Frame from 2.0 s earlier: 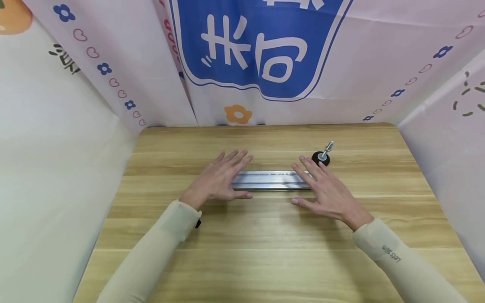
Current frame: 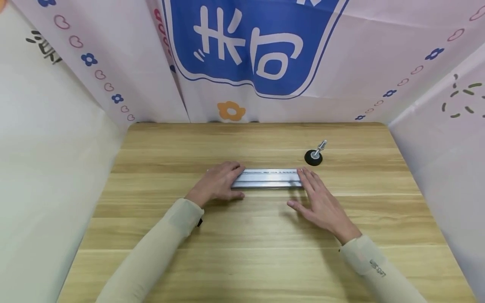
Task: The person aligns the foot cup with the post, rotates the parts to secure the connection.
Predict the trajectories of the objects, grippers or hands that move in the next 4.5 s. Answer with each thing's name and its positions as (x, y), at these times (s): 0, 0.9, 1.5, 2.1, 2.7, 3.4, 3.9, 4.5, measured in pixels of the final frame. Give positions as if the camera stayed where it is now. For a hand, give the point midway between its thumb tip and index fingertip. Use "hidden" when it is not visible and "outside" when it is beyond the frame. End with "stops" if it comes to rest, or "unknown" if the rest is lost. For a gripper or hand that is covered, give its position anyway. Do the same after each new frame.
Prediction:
right hand: (287, 185) (291, 184) (294, 182) (301, 181) (310, 186) (308, 189) (305, 188) (295, 184)

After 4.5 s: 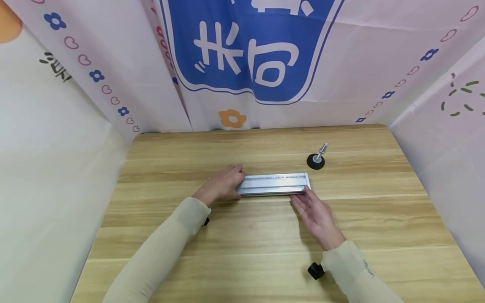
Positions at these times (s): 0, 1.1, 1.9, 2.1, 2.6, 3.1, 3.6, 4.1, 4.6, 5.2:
silver aluminium post: (261, 185) (263, 185) (264, 183) (264, 183) (264, 180) (265, 177) (266, 173) (267, 170) (268, 167) (270, 163)
left hand: (236, 189) (236, 189) (236, 189) (237, 188) (236, 187) (238, 185) (239, 182) (239, 180) stops
right hand: (297, 187) (295, 185) (296, 183) (297, 182) (298, 177) (300, 173) (301, 165) (300, 158) (301, 154) (301, 147)

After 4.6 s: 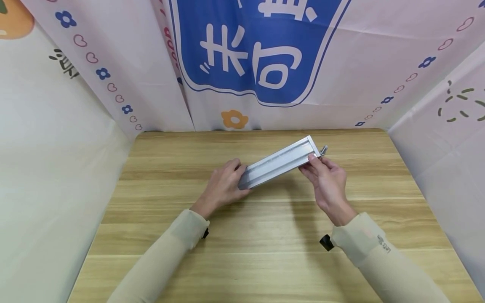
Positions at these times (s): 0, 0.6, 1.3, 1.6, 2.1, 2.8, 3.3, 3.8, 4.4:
silver aluminium post: (270, 167) (271, 164) (273, 159) (273, 157) (274, 154) (273, 150) (272, 148) (269, 148) (268, 150)
left hand: (243, 179) (244, 178) (245, 176) (247, 175) (249, 174) (251, 171) (253, 171) stops
right hand: (302, 154) (303, 148) (301, 139) (300, 135) (299, 130) (297, 123) (294, 121) (288, 120) (280, 120)

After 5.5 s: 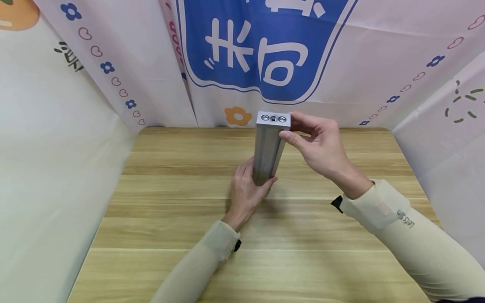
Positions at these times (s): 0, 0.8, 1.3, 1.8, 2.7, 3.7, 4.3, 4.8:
left hand: (260, 167) (261, 172) (261, 174) (260, 174) (259, 154) (255, 138) (255, 134) (259, 134)
right hand: (275, 125) (273, 133) stops

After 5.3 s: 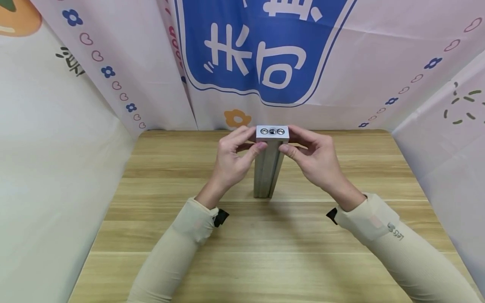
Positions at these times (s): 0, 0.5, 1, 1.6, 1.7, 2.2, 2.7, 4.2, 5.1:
right hand: (276, 138) (280, 140) (294, 146) (306, 148) (307, 149) (314, 154) (318, 158) stops

